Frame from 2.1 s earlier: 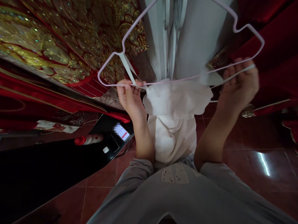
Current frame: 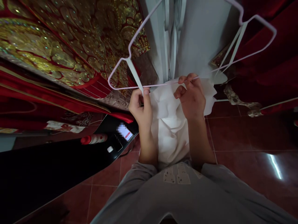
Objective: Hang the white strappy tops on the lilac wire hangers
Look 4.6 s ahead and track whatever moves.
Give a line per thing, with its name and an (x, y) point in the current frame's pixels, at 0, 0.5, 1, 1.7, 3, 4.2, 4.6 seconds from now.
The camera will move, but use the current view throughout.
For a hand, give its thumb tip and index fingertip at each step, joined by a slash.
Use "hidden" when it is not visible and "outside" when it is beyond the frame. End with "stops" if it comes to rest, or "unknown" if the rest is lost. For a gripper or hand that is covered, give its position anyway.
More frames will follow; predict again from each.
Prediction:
lilac wire hanger: (191, 44) (190, 41) (196, 44) (180, 48) (170, 46) (195, 43) (195, 43)
left hand: (146, 90)/(150, 91) (101, 53)/(119, 49) (106, 87)/(104, 79) (140, 83)/(143, 84) (138, 81)/(143, 84) (108, 88)/(104, 83) (124, 64)/(119, 62)
right hand: (188, 83)/(188, 84) (184, 85)/(185, 85) (185, 82)/(185, 84) (219, 82)/(225, 74) (265, 60)/(277, 45) (208, 68)/(204, 73) (211, 68)/(204, 74)

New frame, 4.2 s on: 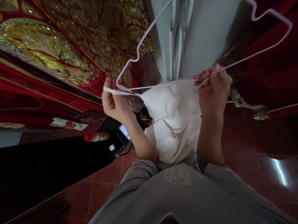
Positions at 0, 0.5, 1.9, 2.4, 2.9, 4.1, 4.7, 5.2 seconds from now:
lilac wire hanger: (201, 44) (202, 43) (189, 43) (188, 45) (189, 46) (200, 50) (193, 50) (181, 47)
white strappy top: (174, 121) (174, 120) (179, 117) (178, 118) (176, 119) (172, 119) (175, 120) (177, 120)
left hand: (113, 88)/(109, 82) (129, 64)/(124, 62) (133, 80)/(136, 86) (134, 80)/(137, 85) (135, 81)/(140, 86) (78, 73)/(101, 56) (145, 81)/(150, 87) (145, 84)/(150, 87)
right hand: (214, 68)/(210, 74) (217, 69)/(210, 75) (279, 26)/(287, 18) unknown

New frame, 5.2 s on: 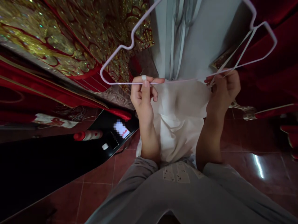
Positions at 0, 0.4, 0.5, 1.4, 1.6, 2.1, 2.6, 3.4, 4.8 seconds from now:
lilac wire hanger: (189, 42) (189, 44) (190, 43) (190, 42) (195, 43) (208, 44) (209, 45) (205, 48) (198, 40)
left hand: (147, 79)/(151, 83) (146, 78)/(151, 83) (147, 78)/(151, 82) (148, 78)/(152, 82) (146, 75)/(151, 82) (132, 82)/(133, 78) (111, 83)/(108, 78) (118, 71)/(121, 70) (136, 73)/(140, 76)
right hand: (218, 76)/(219, 75) (217, 79)/(219, 82) (220, 79)/(220, 84) unknown

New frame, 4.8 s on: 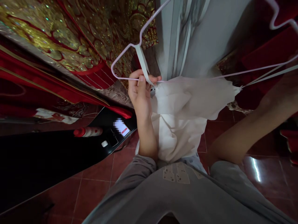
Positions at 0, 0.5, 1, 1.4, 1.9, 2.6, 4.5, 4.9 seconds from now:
lilac wire hanger: (204, 40) (201, 41) (202, 42) (193, 51) (192, 47) (211, 49) (187, 40) (206, 43)
white strappy top: (181, 116) (182, 117) (180, 116) (174, 118) (169, 119) (176, 117) (179, 116) (176, 117)
left hand: (140, 71)/(144, 74) (139, 72)/(141, 74) (139, 73)/(144, 76) (146, 77)/(151, 77) (103, 63)/(123, 58) (93, 82)/(107, 70) (140, 71)/(147, 75) (148, 72)/(152, 76)

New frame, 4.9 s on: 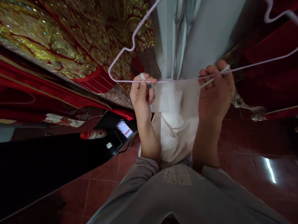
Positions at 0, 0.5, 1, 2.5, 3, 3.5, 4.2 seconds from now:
lilac wire hanger: (201, 41) (195, 40) (205, 37) (201, 37) (205, 37) (202, 38) (210, 40)
white strappy top: (175, 118) (173, 119) (173, 120) (180, 117) (182, 118) (179, 118) (174, 120)
left hand: (144, 75)/(149, 78) (119, 85)/(115, 78) (124, 67)/(118, 60) (140, 75)/(142, 78) (139, 76)/(142, 80) (139, 75)/(142, 80) (148, 90)/(153, 94)
right hand: (216, 73)/(216, 68) (214, 73)/(213, 73) (215, 72)/(213, 74) unknown

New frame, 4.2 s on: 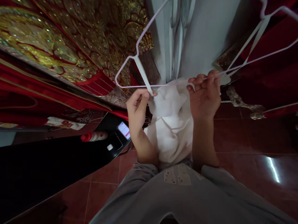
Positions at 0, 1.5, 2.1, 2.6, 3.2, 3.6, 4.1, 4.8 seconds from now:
lilac wire hanger: (204, 42) (191, 46) (194, 45) (195, 44) (195, 40) (202, 41) (204, 43) (200, 41)
white strappy top: (172, 119) (176, 118) (178, 117) (177, 117) (177, 117) (176, 119) stops
left hand: (147, 91)/(151, 96) (136, 80)/(143, 84) (136, 81)/(144, 84) (133, 79)/(142, 84) (137, 80)/(143, 85) (139, 80)/(146, 86) (117, 88)/(115, 84) (130, 57)/(133, 66)
right hand: (214, 75)/(208, 82) (219, 73)/(227, 70) (232, 66)/(230, 71) (235, 55)/(231, 54) (264, 64)/(268, 57) (209, 67)/(205, 75) (215, 66)/(208, 73) (212, 68)/(204, 75)

